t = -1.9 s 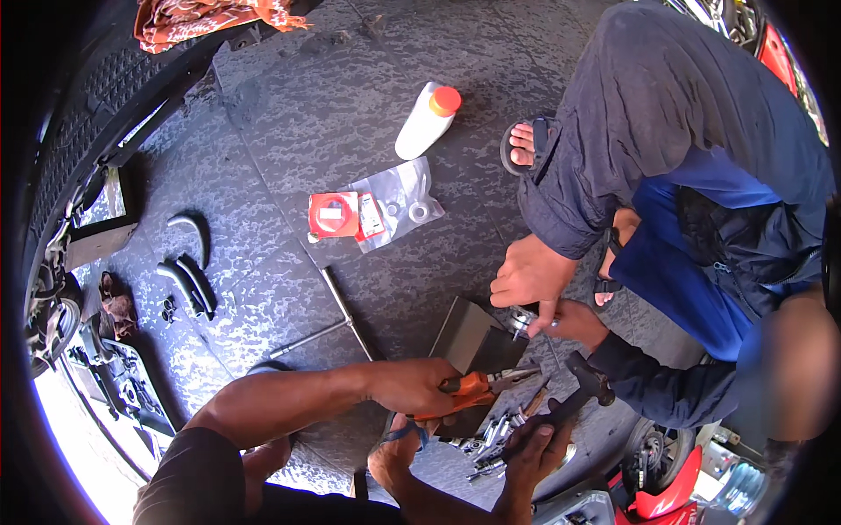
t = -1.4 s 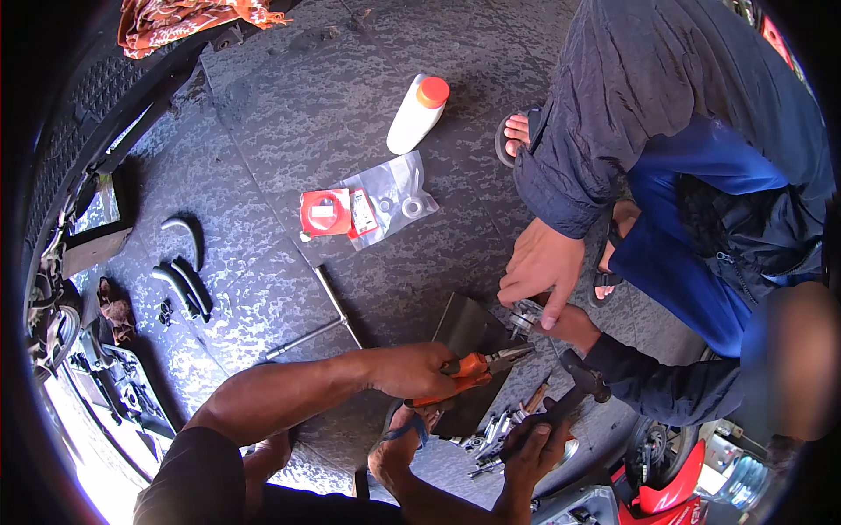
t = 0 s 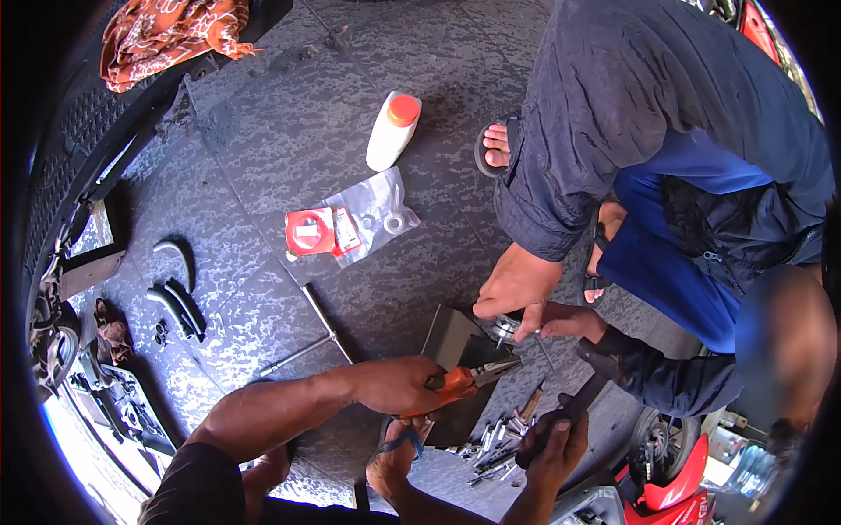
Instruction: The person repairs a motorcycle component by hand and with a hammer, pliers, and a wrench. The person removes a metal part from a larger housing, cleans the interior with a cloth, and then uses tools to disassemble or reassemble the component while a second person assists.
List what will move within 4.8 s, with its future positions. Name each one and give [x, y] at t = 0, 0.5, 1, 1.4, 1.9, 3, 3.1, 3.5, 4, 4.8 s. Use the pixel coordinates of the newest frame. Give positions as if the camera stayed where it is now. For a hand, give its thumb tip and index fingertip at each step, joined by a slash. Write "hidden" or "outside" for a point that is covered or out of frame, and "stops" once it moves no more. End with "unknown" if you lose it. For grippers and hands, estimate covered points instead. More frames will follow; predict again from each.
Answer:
orange-handled pliers: [457, 383] [457, 384] [454, 382] [457, 382] [453, 377] [456, 379] [456, 379] [457, 378] [457, 377] [443, 404]
ball-peen hammer: [578, 400] [571, 386] [554, 349] [585, 385] [566, 395] [558, 407] [557, 407] [548, 412] [597, 472] [493, 442]
left hand: [444, 401]/[436, 410] [442, 400]/[433, 410] [441, 399]/[431, 410] [440, 401]/[433, 413] [437, 396]/[429, 408] [439, 399]/[431, 409] [440, 399]/[434, 409] [436, 399]/[437, 405] [433, 397]/[435, 399] [418, 426]/[415, 423]
right hand: [567, 417]/[561, 401] [554, 404]/[551, 390] [548, 375]/[541, 367] [564, 406]/[561, 391] [549, 417]/[547, 400] [542, 427]/[538, 411] [543, 428]/[540, 412] [528, 438]/[529, 421] [539, 447]/[543, 433] [470, 449]/[475, 448]

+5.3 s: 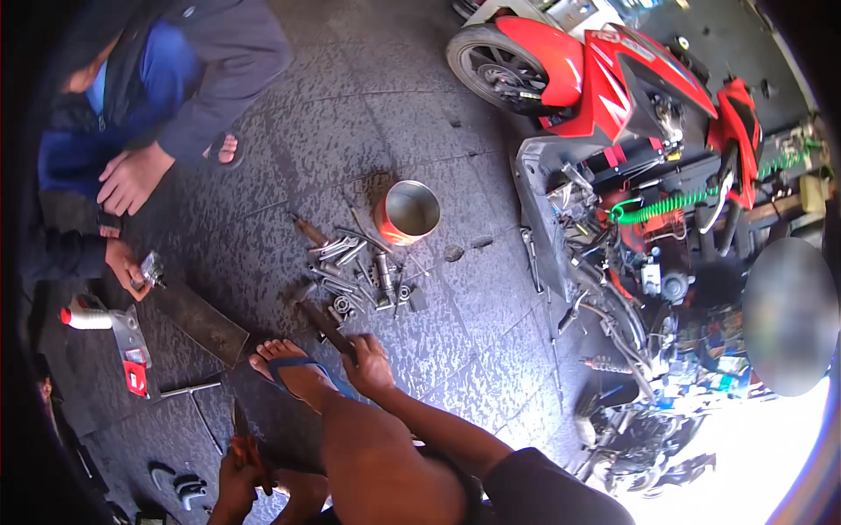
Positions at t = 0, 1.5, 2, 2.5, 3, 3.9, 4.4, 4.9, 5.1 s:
orange-handled pliers: [244, 444] [216, 492] [208, 503] [213, 454] [228, 386] [511, 281] [520, 288] hidden hidden
left hand: [254, 468]/[257, 452] [223, 512]/[219, 499] outside/[214, 517] [217, 508]/[211, 495] [211, 409]/[211, 398] [471, 282]/[467, 264] [487, 304]/[485, 283] stops
right hand: [351, 355]/[358, 336] [510, 267]/[518, 273] [519, 271]/[516, 279] [514, 271]/[516, 279] [470, 335]/[490, 328] [534, 353]/[532, 349] [546, 279]/[547, 274] [530, 274]/[529, 268] [532, 274]/[530, 267]

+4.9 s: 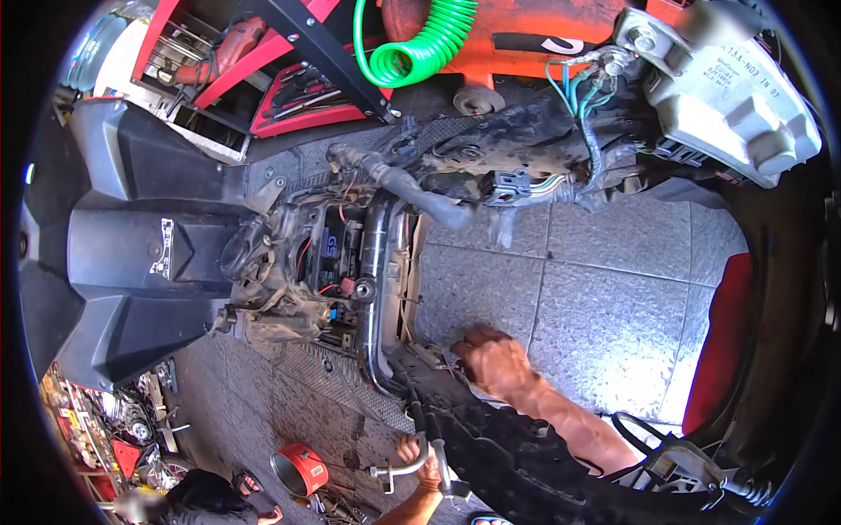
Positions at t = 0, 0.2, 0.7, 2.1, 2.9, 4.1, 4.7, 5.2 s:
right hand: [470, 360]/[462, 350] [468, 365]/[457, 358] [465, 365]/[459, 354] [453, 421]/[464, 396] [410, 381]/[436, 340] [409, 445]/[414, 425] [441, 430]/[449, 418] [466, 436]/[483, 413]

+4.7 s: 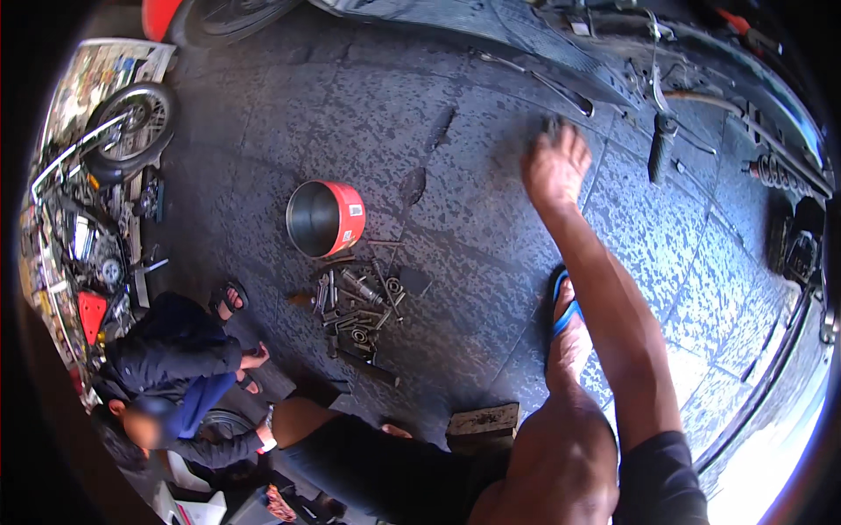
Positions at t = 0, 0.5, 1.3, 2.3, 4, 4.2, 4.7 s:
orange-handled pliers: hidden hidden [193, 494] [334, 453] [337, 429] [336, 435] [332, 429]
ball-peen hammer: [364, 366] [364, 366] hidden hidden [365, 317] [352, 326] [313, 384]
thin metal pin: hidden hidden hidden [316, 396] [328, 374] [327, 384] [310, 375]
left hand: [537, 216]/[563, 179] [182, 368]/[155, 344] [239, 510]/[232, 473] [353, 472]/[341, 449] [343, 442]/[346, 425] [341, 446]/[345, 432] [336, 440]/[342, 428]
right hand: [529, 157]/[540, 142] [536, 194]/[555, 170] [194, 490]/[197, 487] [296, 437]/[293, 431] [394, 319]/[393, 295] [379, 318]/[375, 297] [340, 374]/[350, 365]

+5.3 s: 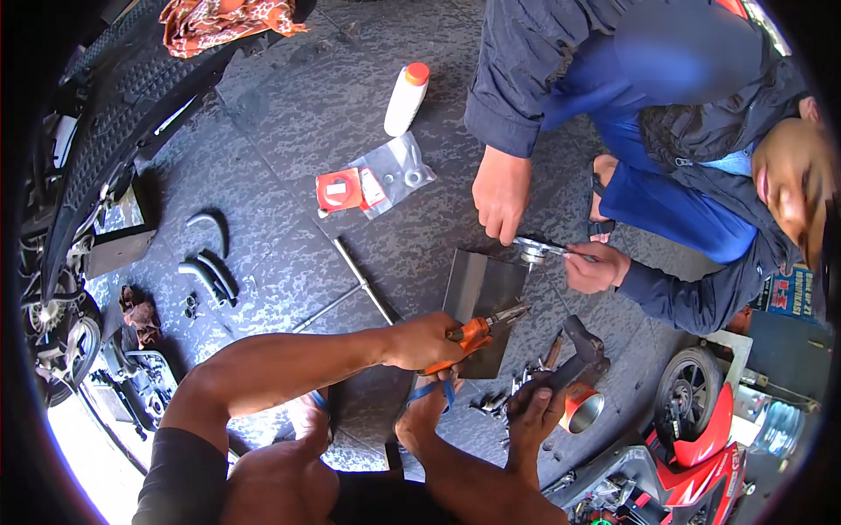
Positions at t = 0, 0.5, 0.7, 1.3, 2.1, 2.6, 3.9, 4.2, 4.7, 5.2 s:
orange-handled pliers: [473, 333] [467, 321] [469, 327] [454, 333] [438, 341] [430, 335] [476, 314] [483, 310] stops
ball-peen hammer: [566, 370] [574, 324] [568, 307] [551, 347] [510, 349] [510, 349] [502, 350] [514, 347] [579, 338] [566, 325]
thin metal pin: [523, 307] [517, 291] [520, 298] [507, 309] [491, 315] [479, 309] [525, 294] [530, 289] [530, 277] [532, 279]
left hand: [462, 356]/[457, 365] [459, 343]/[458, 352] [459, 349]/[458, 358] [456, 344]/[443, 359] [448, 343]/[432, 369] [434, 337]/[423, 360] [483, 308]/[458, 342] [493, 304]/[468, 342] [498, 304]/[492, 328] [499, 312]/[497, 336]
right hand: [548, 387]/[538, 377] [539, 336]/[538, 336] [532, 322]/[535, 313] [527, 360]/[523, 358] [533, 235]/[539, 237] [524, 238]/[529, 240] [487, 367]/[506, 362] [498, 368]/[511, 364] [559, 365]/[555, 358] [550, 360]/[551, 363]

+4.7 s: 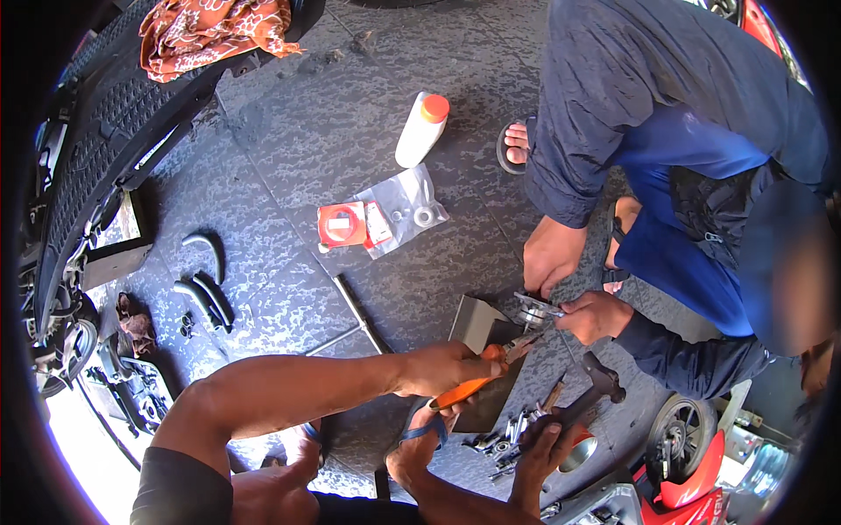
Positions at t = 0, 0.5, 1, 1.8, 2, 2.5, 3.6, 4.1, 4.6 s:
orange-handled pliers: [490, 361] [492, 367] [491, 366] [393, 370] [402, 370] [361, 366] stops
ball-peen hammer: [580, 404] [568, 393] [581, 399] [530, 409] [530, 409] [530, 409] [595, 451] outside outside
metal water pump housing: [536, 311] [536, 311] [536, 311] [536, 311] [536, 311] [554, 290] [428, 476] [383, 509] [366, 494]
thin metal pin: [537, 336] [540, 338] [540, 337] [423, 342] [430, 345] hidden hidden hidden hidden
left hand: [501, 364]/[493, 382] [502, 374]/[496, 391] [503, 367]/[483, 401] [402, 385]/[386, 390] [415, 375]/[401, 357] [549, 262]/[531, 248] [395, 392]/[454, 404] [361, 443]/[414, 441] [348, 430]/[396, 427]
right hand: [556, 422]/[552, 412] [548, 420]/[548, 417] [563, 430]/[561, 426] [529, 387]/[544, 379] [519, 347]/[544, 334] [520, 297]/[537, 295] [573, 470]/[574, 452] outside outside

